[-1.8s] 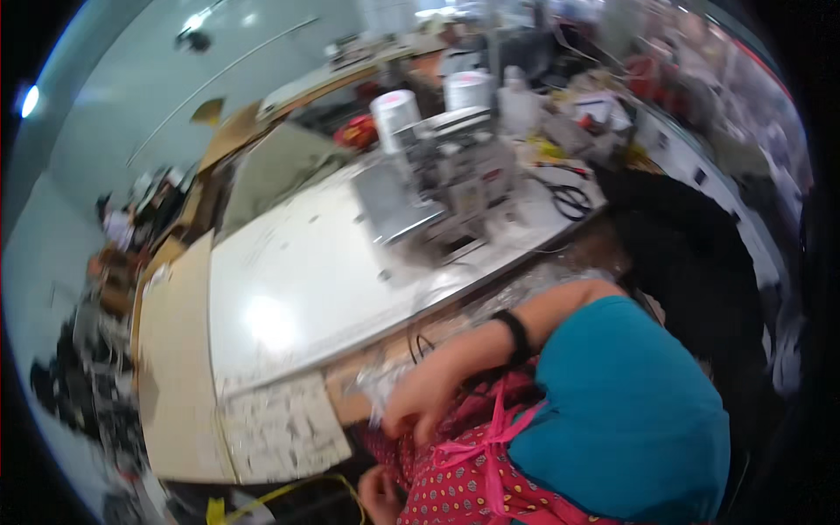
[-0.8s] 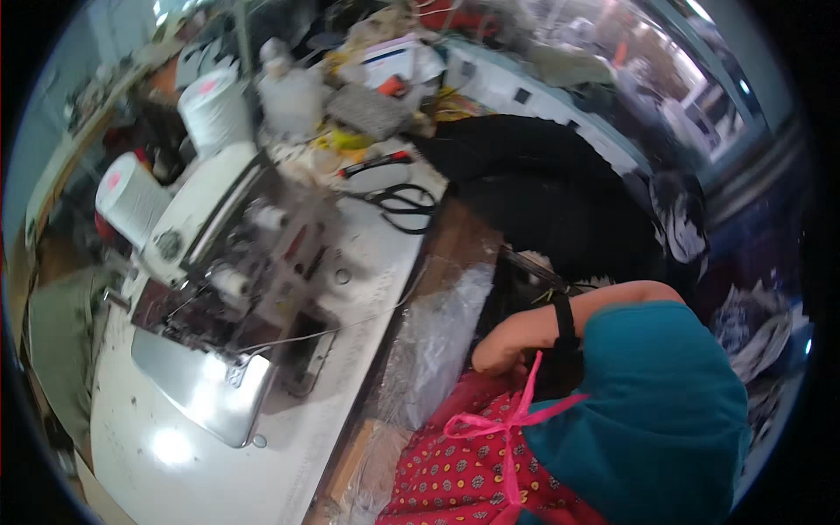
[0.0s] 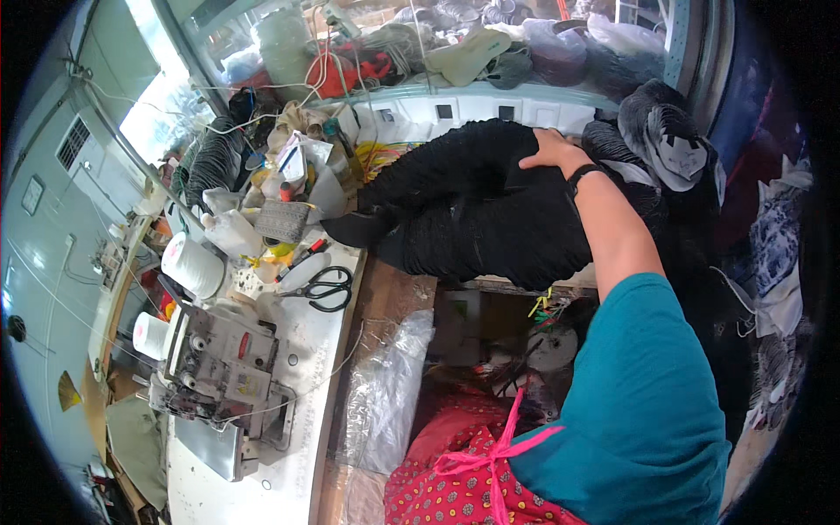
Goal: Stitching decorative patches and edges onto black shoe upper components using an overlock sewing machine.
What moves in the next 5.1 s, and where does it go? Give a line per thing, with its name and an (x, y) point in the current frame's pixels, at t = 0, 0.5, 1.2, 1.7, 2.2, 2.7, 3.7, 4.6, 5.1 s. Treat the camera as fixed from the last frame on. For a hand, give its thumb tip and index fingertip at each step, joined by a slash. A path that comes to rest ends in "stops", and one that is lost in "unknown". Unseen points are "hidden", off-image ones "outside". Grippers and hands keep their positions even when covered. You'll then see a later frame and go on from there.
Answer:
small stack of black shoe uppers: (535, 155) (589, 114) (345, 453) (339, 459) (342, 471) (337, 460) (337, 460) (337, 460) (364, 508)
black shoe upper with tan tabs: hidden hidden hidden hidden hidden (292, 317) (309, 246) stops
thick stack of black shoe uppers: hidden hidden hidden hidden hidden hidden (601, 214) (595, 143) (336, 405)
right hand: (525, 163)/(534, 132) (577, 105)/(589, 88) (355, 455)/(320, 437) (315, 398)/(300, 398) (339, 450)/(301, 443) (325, 261)/(321, 250) (564, 208)/(592, 193) (600, 142)/(610, 138) (403, 438)/(396, 439)

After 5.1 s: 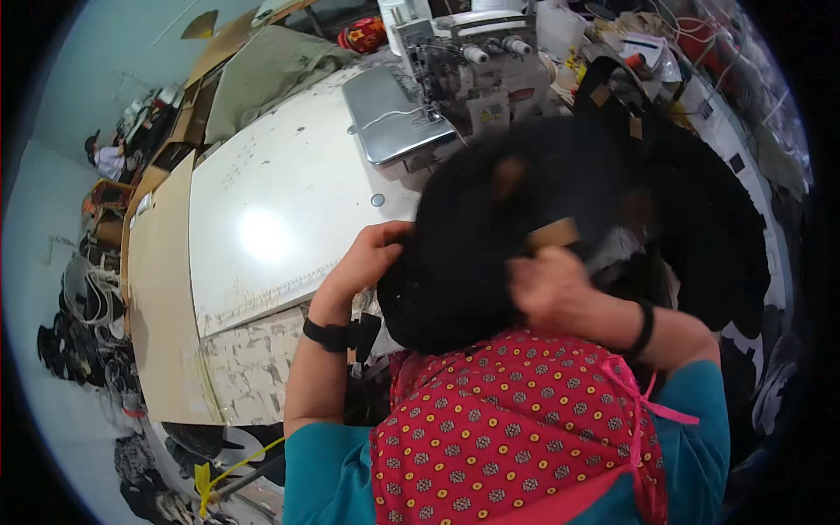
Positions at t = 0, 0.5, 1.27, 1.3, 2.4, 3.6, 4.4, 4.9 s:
thick stack of black shoe uppers: (518, 217) (461, 269) (457, 260) stops
black shoe upper with tan tabs: hidden hidden (418, 172) (419, 168) (364, 84) (402, 74) (405, 111) (373, 83)
left hand: (401, 248)/(419, 230) (417, 241)/(431, 211) (345, 137)/(336, 141) (345, 146)/(336, 149) (320, 108)/(329, 117) (384, 164)/(380, 150) (356, 124)/(366, 113) (329, 97)/(341, 103)
right hand: (522, 296)/(517, 291) (480, 219)/(479, 183) (473, 140)/(456, 130) (466, 147)/(448, 140) (446, 160)/(438, 142) (450, 150)/(443, 141) (479, 184)/(458, 162) (445, 160)/(441, 148)

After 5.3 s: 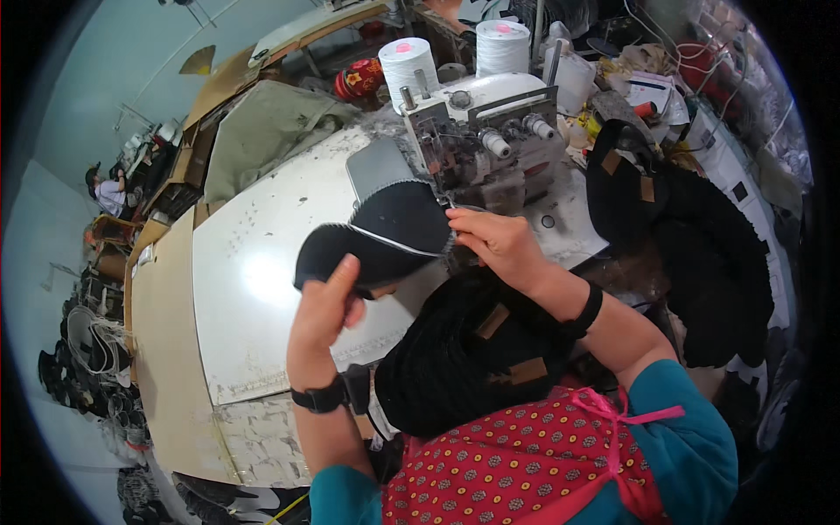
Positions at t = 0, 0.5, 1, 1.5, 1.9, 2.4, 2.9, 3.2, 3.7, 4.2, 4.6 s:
black shoe upper with tan tabs: (377, 239) (366, 193) (308, 239) (290, 255) stops
black shoe upper with tan tabs: (503, 344) (511, 336) (509, 300) (428, 228) (381, 221) (355, 237) (382, 244) (386, 196) (449, 184) (388, 211) (369, 209)
left hand: (348, 251)/(364, 269) (376, 211)/(378, 220) (263, 261)/(244, 259) (333, 206)/(349, 201) (321, 212)/(333, 231) (306, 226)/(337, 254) (421, 273)/(433, 253) (396, 269)/(416, 258) (412, 233)/(400, 194) (320, 203)/(347, 199) (327, 210)/(339, 216)
right hand: (461, 239)/(456, 221) (512, 294)/(506, 275) (572, 219)/(573, 201) (441, 224)/(440, 219) (448, 251)/(445, 238) (450, 247)/(443, 232) (469, 234)/(458, 218) (469, 244)/(458, 231) (455, 246)/(452, 229) (473, 275)/(464, 264) (459, 242)/(456, 227)

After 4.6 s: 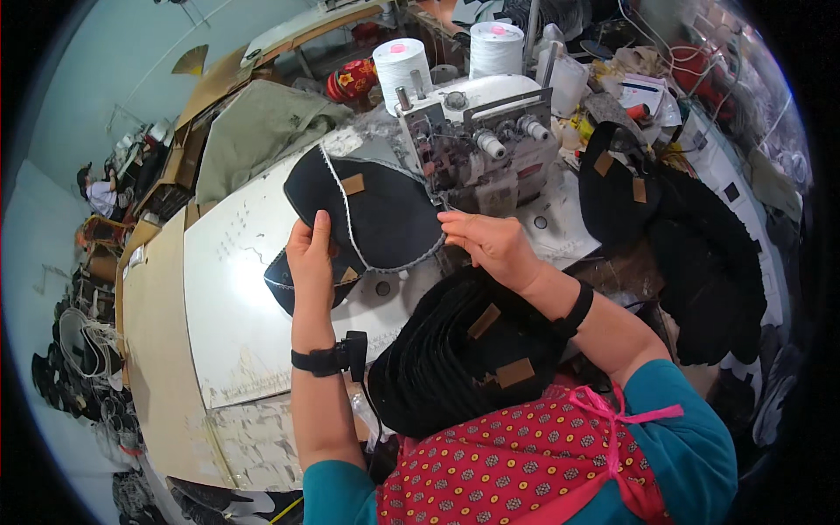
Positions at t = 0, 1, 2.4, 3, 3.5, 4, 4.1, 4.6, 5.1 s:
black shoe upper with tan tabs: (364, 207) (376, 253) (292, 267) (272, 273) stops
black shoe upper with tan tabs: (496, 344) (496, 344) (531, 337) (421, 267) (368, 202) (380, 234) (374, 228) (393, 162) (405, 251)
left hand: (320, 210)/(331, 216) (428, 290)/(420, 262) (301, 317)/(307, 290) (332, 250)/(357, 240) (325, 191)/(332, 199) (415, 271)/(422, 275) (418, 282)/(429, 263) (382, 241)/(359, 195) (345, 223)/(363, 226)
right hand: (452, 241)/(450, 227) (465, 236)/(460, 221) (577, 283)/(568, 275) (458, 234)/(445, 232) (442, 255)/(436, 235) (464, 232)/(459, 219) (458, 227)/(452, 216) (446, 243)/(443, 231) (481, 289)/(468, 280)

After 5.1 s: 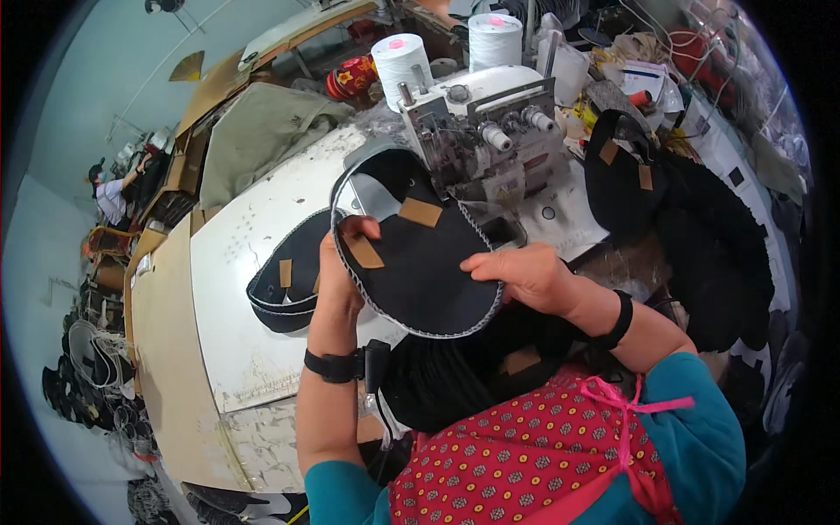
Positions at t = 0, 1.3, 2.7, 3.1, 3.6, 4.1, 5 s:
black shoe upper with tan tabs: (417, 247) (361, 176) (292, 268) stops
black shoe upper with tan tabs: (509, 354) (505, 327) (374, 196) (392, 238) (423, 186) (460, 212) (390, 229)
left hand: (355, 221)/(373, 224) (392, 187)/(386, 158) (334, 190)/(338, 206) (414, 274)/(420, 281) (404, 255)/(402, 250) (427, 240)/(418, 204) (351, 245)/(360, 266)
right hand: (493, 283)/(480, 274) (512, 282)/(509, 267) (456, 252)/(450, 234) (471, 230)/(463, 214) (474, 254)/(464, 240) (482, 269)/(474, 241) (470, 239)/(463, 221)

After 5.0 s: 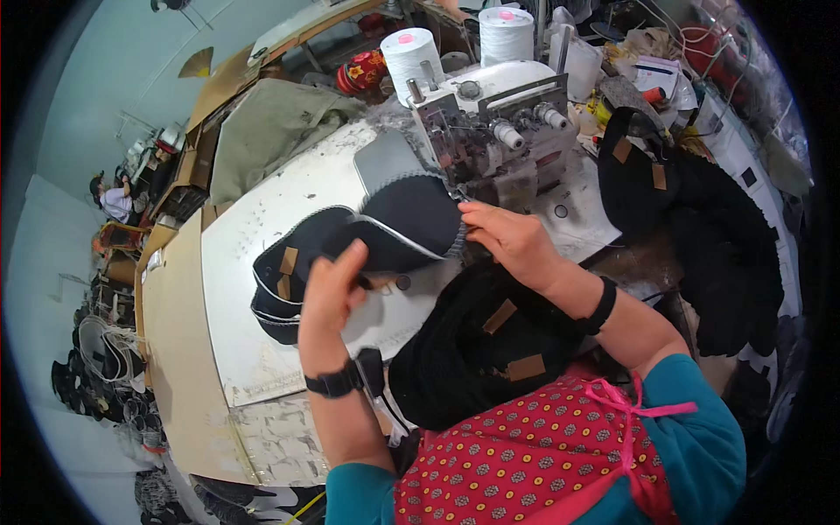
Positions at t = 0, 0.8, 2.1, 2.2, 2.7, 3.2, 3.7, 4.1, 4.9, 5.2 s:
black shoe upper with tan tabs: (394, 226) (328, 186) (295, 258) stops
black shoe upper with tan tabs: (512, 340) (508, 338) (384, 213) (398, 233) (411, 174) (468, 209) (407, 210) (377, 205) (385, 236) (397, 254)
left hand: (356, 242)/(366, 262) (365, 190)/(374, 163) (345, 208)/(358, 223) (380, 257)/(393, 280) (408, 256)/(420, 245) (433, 231)/(417, 187) (333, 199)/(363, 199) (331, 211)/(342, 216) (352, 258)/(371, 262) (428, 292)/(436, 270)
right hand: (476, 235)/(469, 217) (543, 289)/(538, 279) (468, 240)/(464, 220) (478, 232)/(473, 209) (479, 240)/(473, 227) (476, 253)/(469, 230) (495, 265)/(484, 255) (472, 235)/(464, 223) (479, 233)/(466, 213) (486, 227)/(470, 208)

